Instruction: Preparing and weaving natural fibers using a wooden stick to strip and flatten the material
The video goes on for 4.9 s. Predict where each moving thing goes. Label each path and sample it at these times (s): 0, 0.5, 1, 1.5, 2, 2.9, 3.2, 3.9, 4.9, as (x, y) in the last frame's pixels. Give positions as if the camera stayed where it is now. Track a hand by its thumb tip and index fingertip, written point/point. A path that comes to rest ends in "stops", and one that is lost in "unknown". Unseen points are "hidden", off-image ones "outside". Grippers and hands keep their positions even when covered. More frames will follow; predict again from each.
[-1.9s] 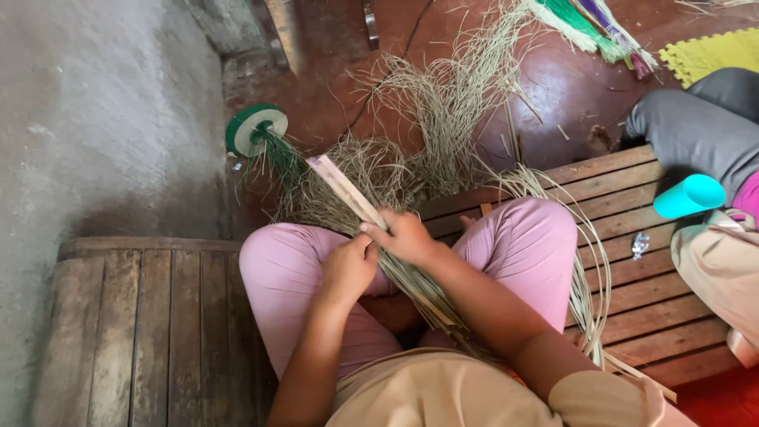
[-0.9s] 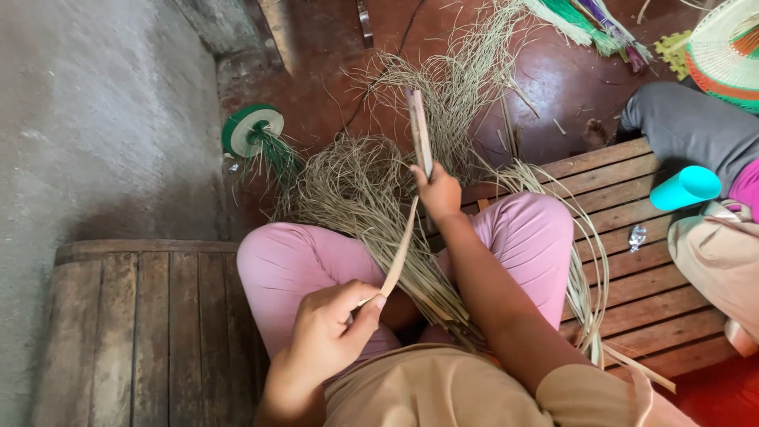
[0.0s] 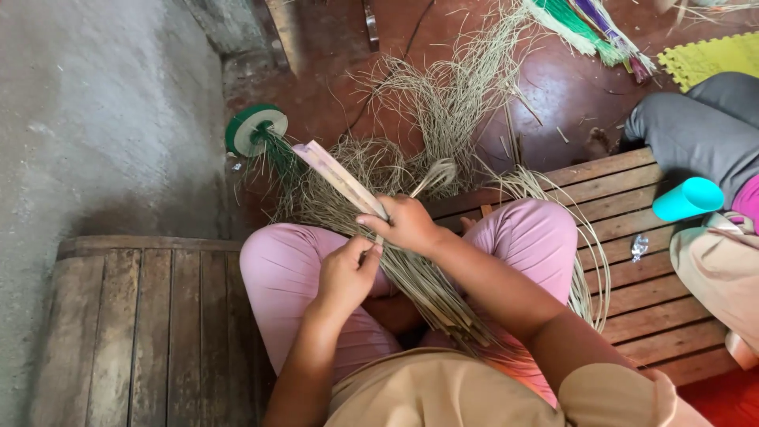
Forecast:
flat wooden stick: (356, 193) (416, 138) (373, 185) (365, 196) (354, 215) (353, 211) (348, 213) (412, 136) (350, 211)
bunch of pale flat fiber strips: (381, 238) (390, 237) (369, 240) (376, 243) (369, 259) (369, 250) (361, 251) (367, 236) (367, 252)
left hand: (379, 250)/(374, 253) (365, 287)/(368, 291) (357, 254)/(348, 218) (383, 251)/(374, 252) (370, 258)/(367, 246) (374, 252)/(372, 245) (366, 250)/(367, 247) (344, 263)/(343, 263) (374, 250)/(374, 252)
right hand: (360, 221)/(373, 207) (408, 158)/(422, 159) (367, 212)/(379, 199) (367, 222)/(379, 212) (353, 238)/(364, 223) (356, 232)/(374, 221) (350, 231)/(368, 224) (402, 156)/(421, 159) (353, 233)/(372, 223)

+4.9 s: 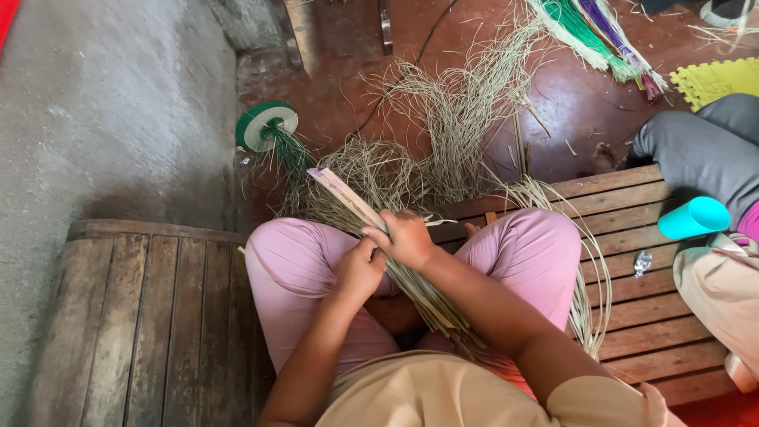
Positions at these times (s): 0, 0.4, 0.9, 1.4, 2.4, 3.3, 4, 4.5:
flat wooden stick: (362, 210) (372, 193) (431, 148) (349, 225) (408, 156) (353, 205) (407, 155) (392, 187)
bunch of pale flat fiber strips: (376, 251) (381, 246) (377, 249) (370, 264) (374, 243) (373, 250) (369, 256) (392, 235)
left hand: (383, 250)/(382, 252) (374, 265)/(373, 264) (344, 283)/(341, 284) (376, 268)/(367, 270) (338, 289)/(339, 288) (370, 264)/(365, 265) (322, 313)/(326, 317) (398, 238)/(383, 215)
right hand: (364, 232)/(382, 223) (371, 211)/(388, 201) (423, 167)/(442, 163) (357, 248)/(372, 245) (401, 174)/(417, 176) (355, 228)/(374, 217) (402, 171)/(422, 169) (384, 212)/(399, 202)

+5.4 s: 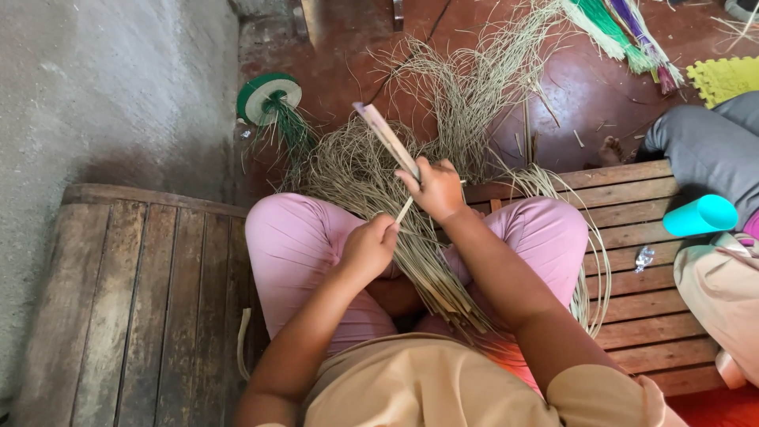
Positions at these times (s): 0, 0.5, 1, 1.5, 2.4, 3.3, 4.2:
flat wooden stick: (397, 152) (453, 122) (369, 182) (375, 155) (439, 123) (414, 153) (398, 168)
bunch of pale flat fiber strips: (403, 212) (380, 214) (382, 233) (392, 212) (385, 270) (425, 221) (408, 217)
left hand: (399, 228)/(395, 230) (320, 272)/(330, 268) (382, 233)/(381, 231) (386, 233)/(387, 234) (332, 298)/(332, 309) (430, 220)/(417, 194) (403, 220)/(413, 221)
right hand: (396, 175)/(416, 169) (440, 140)/(460, 142) (370, 210)/(385, 203) (374, 178)/(396, 170) (427, 144)/(448, 142) (406, 180)/(425, 177) (396, 192)/(413, 184)

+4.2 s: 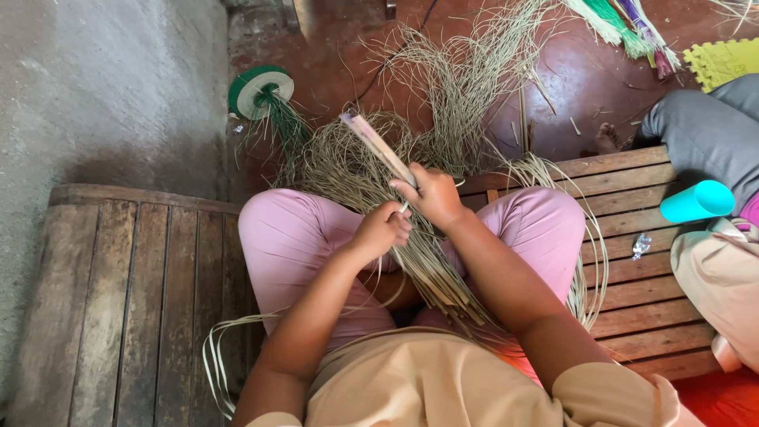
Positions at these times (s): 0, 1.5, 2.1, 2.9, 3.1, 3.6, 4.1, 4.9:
flat wooden stick: (391, 160) (396, 147) (442, 123) (412, 144) (426, 134) (447, 136) (374, 193) (365, 170)
bunch of pale flat fiber strips: (403, 210) (401, 212) (362, 211) (404, 218) (406, 224) (272, 167) (297, 124) (377, 190)
left hand: (398, 213)/(408, 213) (395, 231)/(398, 233) (356, 228)/(359, 233) (396, 247)/(399, 249) (391, 260)/(402, 265) (258, 201)/(277, 206) (297, 146)/(308, 143) (376, 198)/(375, 198)
right hand: (390, 185)/(407, 176) (392, 170)/(409, 160) (423, 141)/(438, 144) (393, 168)/(408, 161) (405, 154)/(419, 152) (427, 145)/(442, 152) (382, 210)/(374, 197) (375, 186)/(365, 180)

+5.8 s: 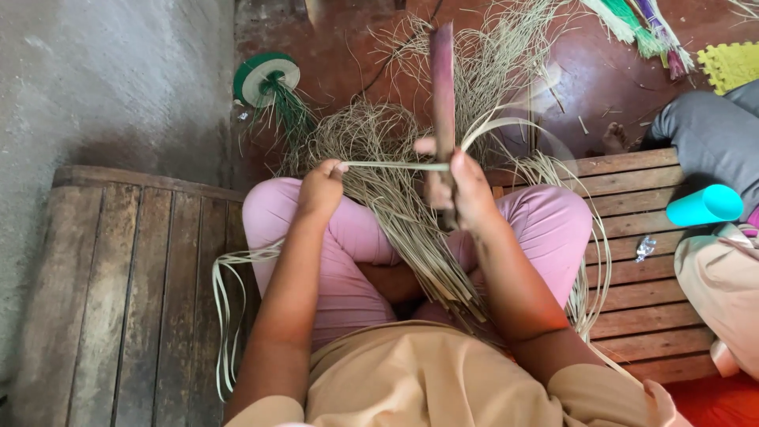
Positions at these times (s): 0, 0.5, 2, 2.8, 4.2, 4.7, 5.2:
flat wooden stick: (445, 128) (426, 134) (372, 172) (396, 152) (449, 132) (509, 111) (404, 170)
bunch of pale flat fiber strips: (382, 165) (372, 172) (288, 151) (362, 180) (336, 181) (373, 153) (352, 183)
left hand: (342, 172)/(348, 168) (424, 175)/(424, 160) (365, 157)/(370, 156) (406, 181)/(409, 189) (386, 173)/(388, 168) (284, 155)/(296, 153) (410, 198)/(407, 196)
right hand: (457, 148)/(417, 145) (419, 162)/(413, 144) (378, 197)/(379, 173) (397, 183)/(403, 166) (436, 180)/(421, 139) (491, 122)/(494, 112) (382, 211)/(375, 198)

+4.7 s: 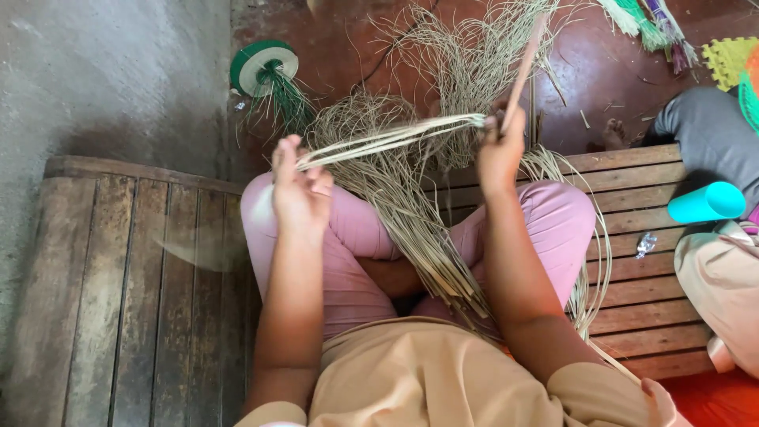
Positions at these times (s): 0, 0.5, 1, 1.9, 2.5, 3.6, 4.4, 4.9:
flat wooden stick: (514, 101) (405, 160) (443, 156) (451, 144) (389, 160) (394, 150) (502, 107) (404, 156)
bunch of pale flat fiber strips: (374, 142) (352, 173) (388, 177) (463, 123) (357, 72) (438, 175) (435, 119) (352, 97)
left hand: (283, 143)/(295, 141) (410, 188)/(407, 187) (341, 153)/(365, 147) (385, 219)/(399, 211) (370, 132)/(364, 109) (386, 164)/(387, 167) (313, 140)/(317, 146) (331, 140)/(332, 131)
right hand: (494, 112)/(498, 101) (383, 202)/(376, 188) (419, 176)/(410, 161) (441, 148)/(432, 143) (397, 169)/(400, 175) (394, 165)/(388, 177) (522, 99)/(482, 137) (402, 171)/(401, 162)

